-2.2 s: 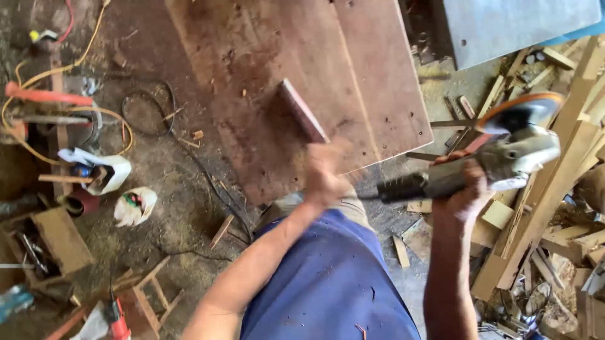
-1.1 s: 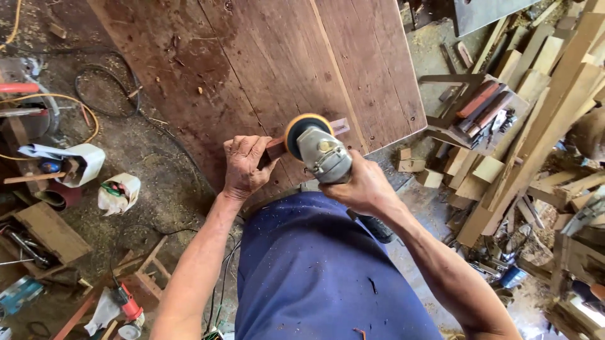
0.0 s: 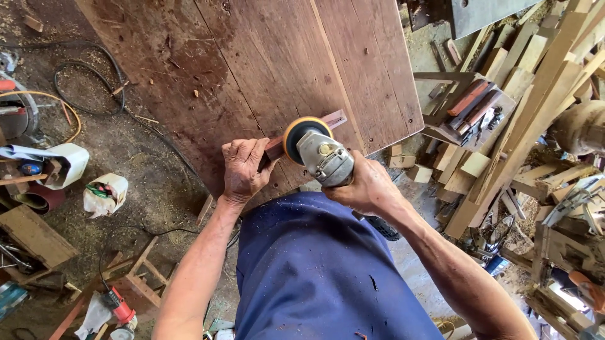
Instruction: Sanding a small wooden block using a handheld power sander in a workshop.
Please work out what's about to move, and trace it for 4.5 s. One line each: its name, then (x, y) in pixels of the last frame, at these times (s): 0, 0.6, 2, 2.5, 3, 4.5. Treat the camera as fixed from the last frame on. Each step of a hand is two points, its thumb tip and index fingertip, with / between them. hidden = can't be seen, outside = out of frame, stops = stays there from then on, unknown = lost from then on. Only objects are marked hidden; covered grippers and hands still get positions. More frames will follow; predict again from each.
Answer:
reddish-brown wooden block: (284, 144) (293, 141) (299, 133) (291, 148) (291, 150) (288, 146)
power sander with orange disc: (331, 165) (355, 158) (446, 165) (377, 178) (356, 165) (344, 176)
left hand: (277, 156)/(267, 140) (277, 156)/(267, 138) (277, 124)/(302, 105) (276, 166)/(264, 147) (275, 167)/(266, 152) (275, 163)/(265, 148)
right hand: (321, 194)/(341, 169) (334, 191)/(350, 168) (427, 181)/(434, 174) (352, 205)/(368, 180) (332, 188)/(359, 166) (323, 208)/(347, 184)

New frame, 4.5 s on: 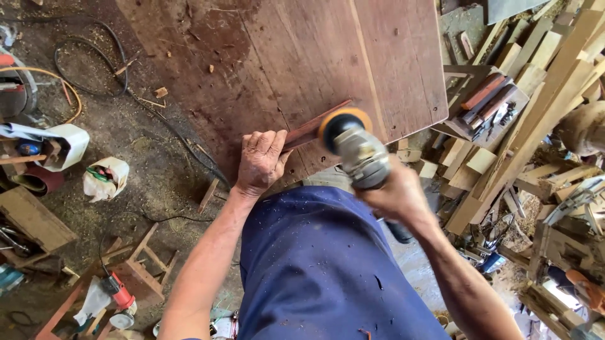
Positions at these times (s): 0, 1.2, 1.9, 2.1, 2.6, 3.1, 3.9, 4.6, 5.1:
reddish-brown wooden block: (308, 131) (308, 133) (310, 127) (308, 128) (308, 127) (307, 116) (297, 123) (292, 126) (317, 103)
power sander with orange disc: (365, 164) (348, 172) (414, 156) (363, 167) (374, 156) (408, 144) (362, 143) (352, 140) (328, 157)
left hand: (294, 148)/(285, 132) (295, 149)/(285, 133) (293, 151)/(284, 130) (292, 150)/(284, 128) (293, 153)/(284, 130) (292, 152)/(277, 128) (281, 147)/(269, 130) stops
right hand: (343, 196)/(367, 173) (336, 199)/(362, 175) (384, 179)/(401, 160) (341, 200)/(362, 171) (351, 184)/(376, 162) (377, 168)/(397, 146) (343, 173)/(367, 145) (331, 174)/(354, 142) (322, 189)/(345, 158)

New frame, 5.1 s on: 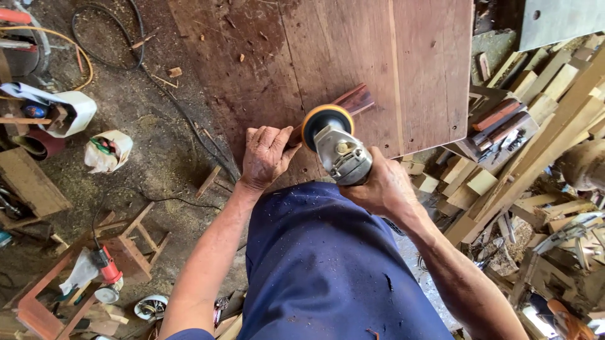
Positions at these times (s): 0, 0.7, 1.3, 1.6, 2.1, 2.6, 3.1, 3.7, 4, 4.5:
reddish-brown wooden block: (342, 106) (318, 124) (320, 123) (320, 123) (326, 118) stops
power sander with orange disc: (345, 161) (381, 150) (404, 144) (397, 144) (431, 151) (375, 151) (396, 143) (352, 159) (363, 152) (361, 155)
left hand: (302, 145)/(291, 127) (300, 144)/(292, 126) (301, 143)/(292, 126) (301, 143)/(292, 126) (305, 152)/(279, 142) (306, 144)/(295, 127) stops
right hand: (336, 191)/(362, 164) (358, 177)/(383, 153) (374, 171)/(395, 150) (372, 173)/(394, 149) (399, 175)/(417, 155) (350, 184)/(382, 159) (370, 175)/(396, 148) (344, 190)/(370, 163) (351, 184)/(377, 154) (348, 191)/(376, 164)

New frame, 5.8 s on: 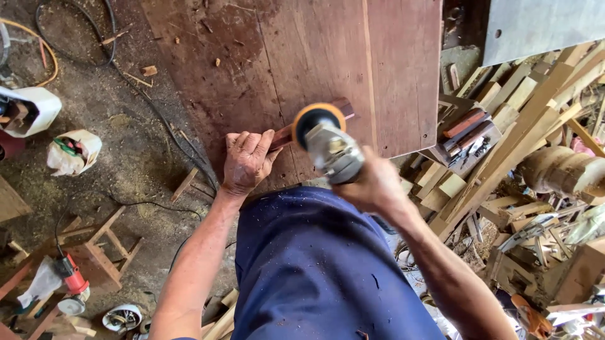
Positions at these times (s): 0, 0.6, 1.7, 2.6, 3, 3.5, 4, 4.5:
reddish-brown wooden block: (301, 128) (304, 128) (299, 124) (288, 130) (287, 127) (290, 126) (294, 123) (297, 121)
power sander with orange disc: (337, 156) (430, 143) (369, 130) (333, 142) (327, 145) (346, 144) (352, 150) (363, 145)
right hand: (317, 191)/(344, 166) (395, 164)/(412, 151) (345, 159)/(368, 136) (318, 175)/(344, 149) (310, 179)/(337, 155) (322, 177)/(347, 151) (331, 182)/(356, 157) (342, 176)/(365, 152)

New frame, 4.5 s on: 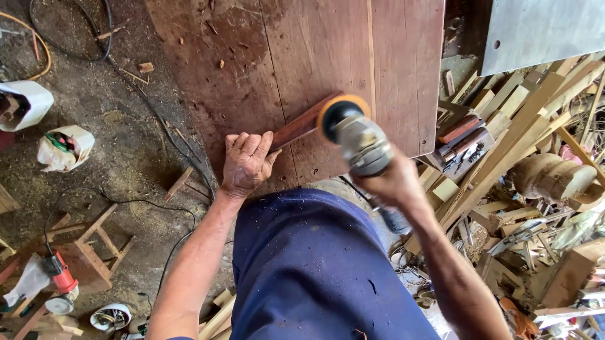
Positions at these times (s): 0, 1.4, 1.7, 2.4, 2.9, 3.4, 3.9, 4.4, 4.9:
reddish-brown wooden block: (300, 126) (391, 187) (375, 175) (351, 136) (304, 120) (313, 135) (308, 140) stops
power sander with orange disc: (365, 151) (465, 239) (454, 237) (451, 230) (453, 226) (439, 200) (367, 181) (369, 177) (376, 173)
left hand: (281, 150)/(272, 133) (384, 188)/(401, 164) (374, 187)/(390, 161) (345, 156)/(355, 149) (286, 85)/(325, 76) (293, 147)/(285, 130) (287, 153)/(281, 137) stops
right hand: (343, 181)/(367, 158) (458, 243)/(460, 228) (446, 242)/(449, 227) (443, 236)/(443, 215) (442, 233)/(445, 214) (414, 214)/(424, 200) (346, 205)/(368, 184) (347, 200)/(370, 180) (348, 197)/(372, 178)

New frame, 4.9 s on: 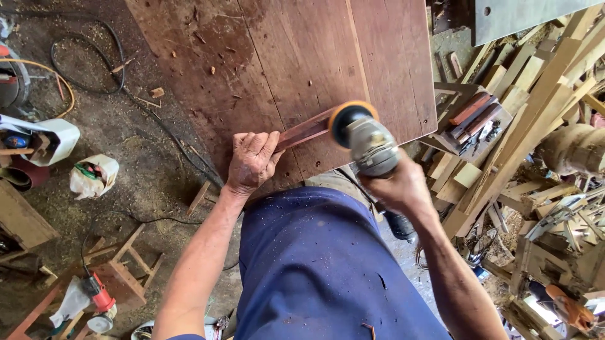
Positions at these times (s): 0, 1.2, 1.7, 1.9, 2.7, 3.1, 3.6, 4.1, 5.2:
reddish-brown wooden block: (305, 131) (302, 131) (306, 129) (301, 135) (307, 130) (307, 132) (308, 130) (323, 125) (407, 125)
power sander with orange disc: (374, 156) (361, 137) (331, 159) (351, 157) (390, 157) (335, 166) (379, 151) (479, 170) (429, 202)
left hand: (285, 149)/(278, 134) (283, 150)/(277, 132) (285, 149)/(277, 134) (285, 149)/(278, 134) (285, 148)/(278, 134) (286, 148)/(279, 133) (287, 149)/(280, 134) (323, 136)/(326, 118) (401, 144)/(433, 129)
right hand: (349, 182)/(372, 161) (337, 164)/(363, 142) (321, 188)/(350, 167) (331, 185)/(358, 161) (366, 180)/(383, 164) (327, 196)/(353, 175) (357, 178)/(380, 157) (460, 185)/(462, 169) (433, 198)/(419, 194)

